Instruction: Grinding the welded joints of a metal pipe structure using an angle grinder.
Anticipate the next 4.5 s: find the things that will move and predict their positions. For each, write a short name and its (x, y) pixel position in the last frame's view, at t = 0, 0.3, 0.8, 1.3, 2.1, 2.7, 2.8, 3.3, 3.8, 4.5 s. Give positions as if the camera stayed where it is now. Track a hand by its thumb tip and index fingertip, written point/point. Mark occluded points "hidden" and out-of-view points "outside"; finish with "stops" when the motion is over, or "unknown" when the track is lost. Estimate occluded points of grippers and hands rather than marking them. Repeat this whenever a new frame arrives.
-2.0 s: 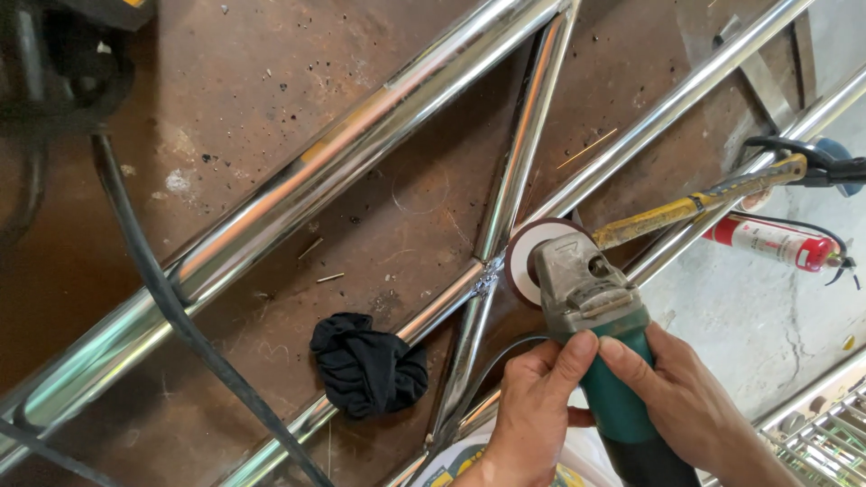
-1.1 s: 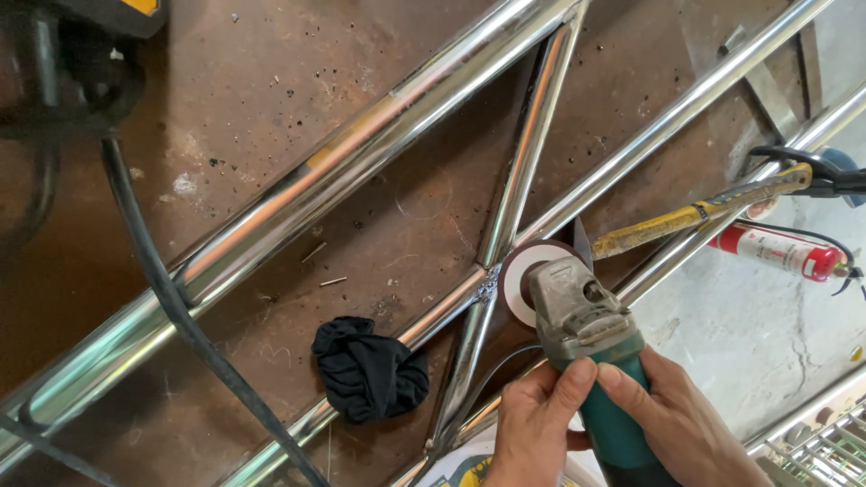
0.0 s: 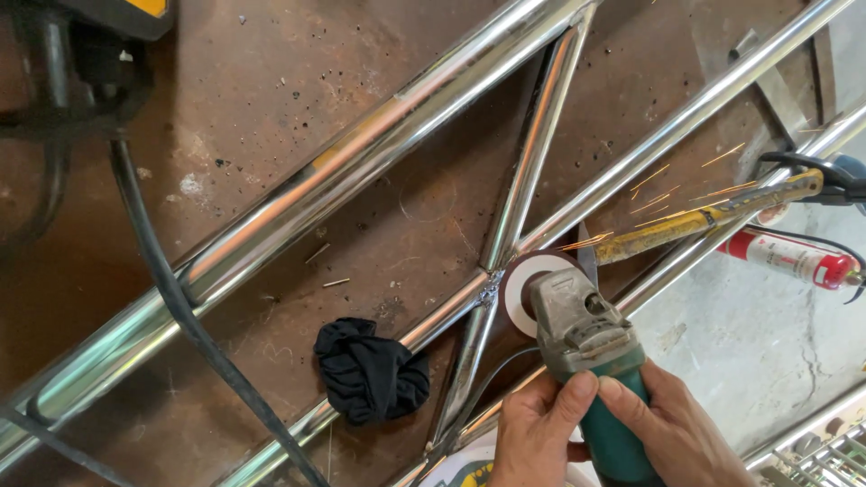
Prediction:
teal angle grinder: (597, 369) (596, 368) (609, 362) (616, 363) (618, 393) (612, 394) (614, 393) (641, 386) (775, 414) (497, 386)
left hand: (584, 379)/(595, 381) (578, 378)/(594, 382) (588, 371)/(606, 384) (596, 370)/(611, 407) (593, 406)/(614, 406) (589, 404)/(609, 403) (590, 405)/(611, 403) (615, 411)/(640, 393) (481, 449)/(463, 436) (483, 467)/(507, 404)
right hand: (603, 383)/(583, 368) (606, 383)/(588, 371) (621, 381)/(612, 385) (628, 374)/(618, 378) (630, 416)/(616, 397) (626, 414)/(609, 391) (627, 413)/(609, 388) (656, 406)/(647, 398) (799, 441)/(769, 399) (508, 430)/(480, 349)

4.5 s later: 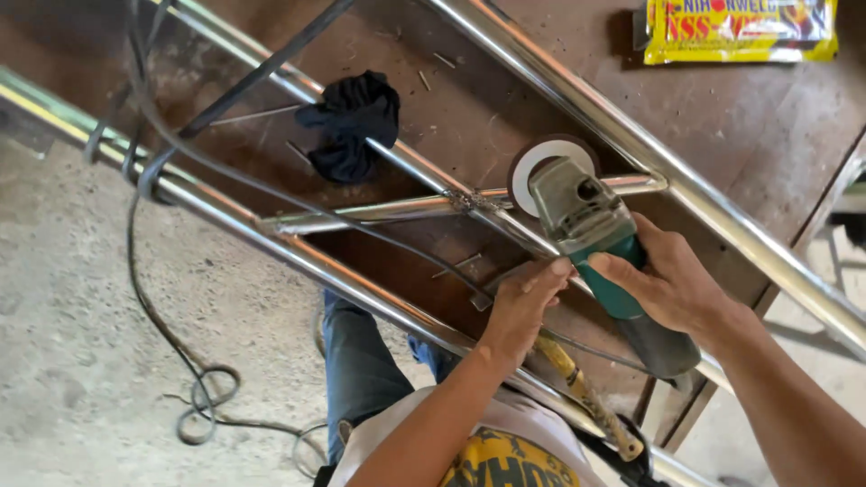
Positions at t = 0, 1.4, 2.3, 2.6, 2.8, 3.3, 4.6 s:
teal angle grinder: (604, 249) (605, 224) stops
left hand: (559, 267)/(574, 277) (585, 252)/(597, 247) stops
right hand: (597, 265)/(598, 235) (602, 241)/(601, 208) (601, 239)/(602, 204) (603, 239)/(597, 202) (604, 241)/(597, 204) (605, 239)/(599, 203) (601, 245)/(595, 212)

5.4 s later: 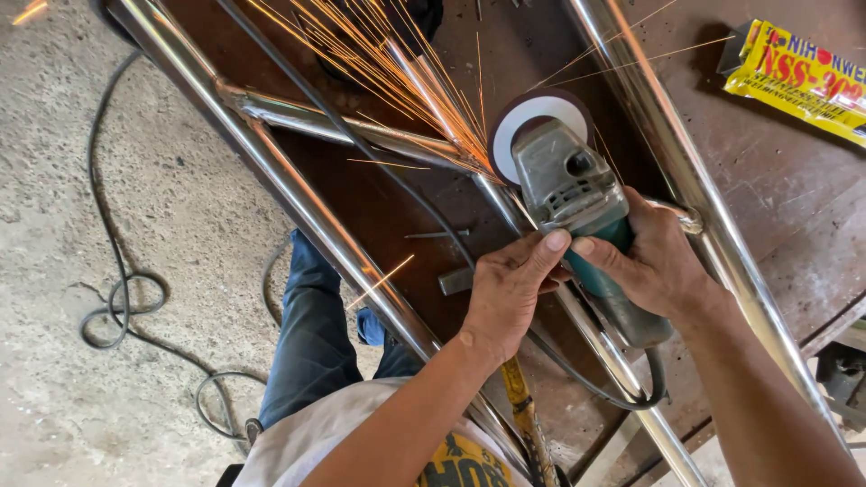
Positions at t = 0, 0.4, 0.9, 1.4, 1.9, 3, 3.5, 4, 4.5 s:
teal angle grinder: (586, 223) (588, 222) (590, 221) (591, 225) (589, 220) (586, 217) (586, 216) (603, 222) (590, 220)
left hand: (559, 241)/(574, 244) (559, 241)/(576, 244) (558, 239)/(575, 246) (561, 243)/(574, 243) (558, 237)/(574, 243) (555, 237)/(571, 242) (554, 239)/(568, 242) (581, 243)/(583, 237) (563, 236)/(573, 247)
right hand: (580, 247)/(586, 212) (581, 249)/(587, 212) (583, 247)/(588, 212) (581, 250)/(590, 215) (579, 244)/(586, 209) (581, 243)/(586, 209) (581, 243)/(586, 207) (599, 241)/(604, 218) (581, 244)/(585, 221)

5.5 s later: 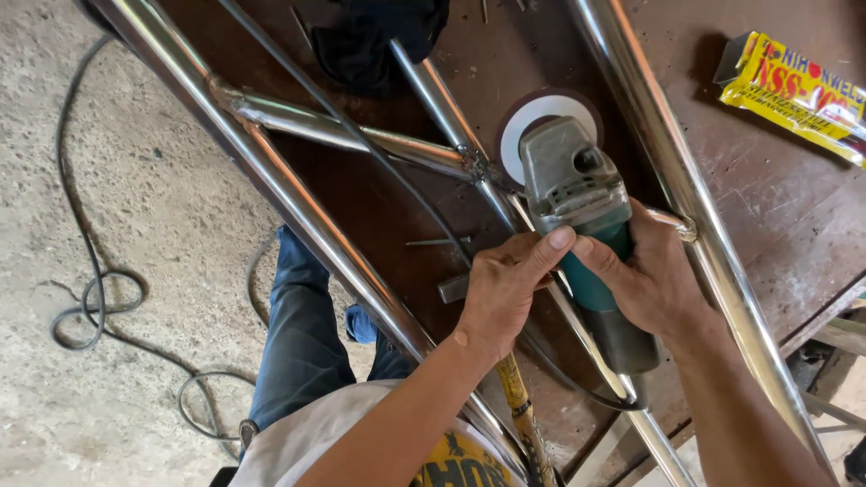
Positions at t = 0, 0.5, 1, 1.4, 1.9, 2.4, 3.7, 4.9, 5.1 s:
teal angle grinder: (587, 226) (605, 247) (594, 242) (590, 246) (589, 245) (588, 246) (588, 251) stops
left hand: (561, 239)/(568, 252) (597, 265)/(592, 260) (584, 266)/(585, 257) (581, 270)/(584, 257) (580, 267)/(583, 256) (579, 269)/(583, 260) (578, 275)/(584, 260) stops
right hand: (576, 247)/(579, 222) (598, 269)/(603, 238) (581, 265)/(591, 230) (577, 270)/(587, 225) (576, 268)/(591, 224) (577, 270)/(595, 233) (580, 273)/(596, 219) (573, 275)/(588, 211) (578, 276)/(590, 219)

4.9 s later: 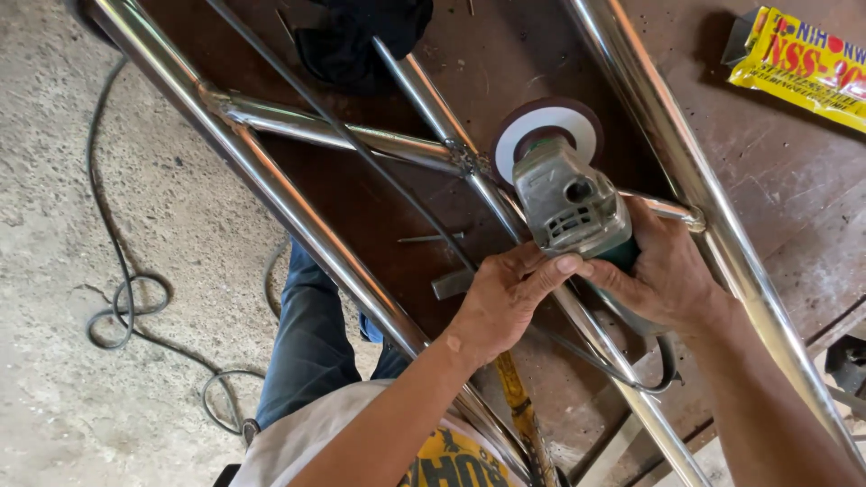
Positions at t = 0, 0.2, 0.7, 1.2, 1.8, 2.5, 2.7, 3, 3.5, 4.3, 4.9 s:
left hand: (572, 268)/(581, 249) (574, 267)/(585, 251) (571, 267)/(584, 252) (570, 267)/(582, 253) (566, 262)/(579, 245) (565, 259)/(582, 245) (564, 256)/(582, 245) (563, 255)/(570, 280) (562, 253)/(578, 264) (557, 250)/(575, 267) (555, 251)/(577, 251)
right hand: (572, 266)/(589, 199) (577, 267)/(591, 207) (571, 266)/(590, 207) (574, 265)/(588, 201) (567, 263)/(592, 211) (575, 264)/(596, 221) (575, 260)/(599, 221) (582, 264)/(600, 226) (584, 263)/(597, 228) (582, 257)/(588, 226) (582, 256)/(585, 228)

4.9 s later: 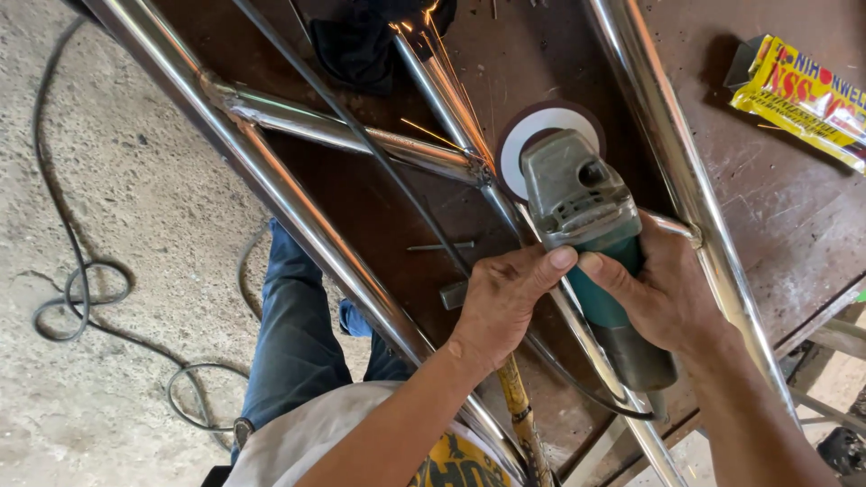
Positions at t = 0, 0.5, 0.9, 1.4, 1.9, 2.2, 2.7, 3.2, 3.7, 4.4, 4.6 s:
left hand: (562, 259)/(579, 257) (566, 258)/(570, 285) (561, 263)/(572, 284) (559, 260)/(567, 284) (562, 260)/(579, 263) (562, 262)/(576, 264) (565, 266)/(573, 281) (561, 262)/(558, 299) (562, 268)/(571, 281) (559, 267)/(565, 290) (558, 262)/(565, 282)
right hand: (585, 264)/(586, 234) (587, 266)/(593, 243) (586, 269)/(591, 246) (583, 268)/(587, 244) (585, 265)/(588, 245) (581, 266)/(584, 246) (590, 272)/(594, 253) (587, 271)/(587, 253) (586, 277)/(594, 257) stops

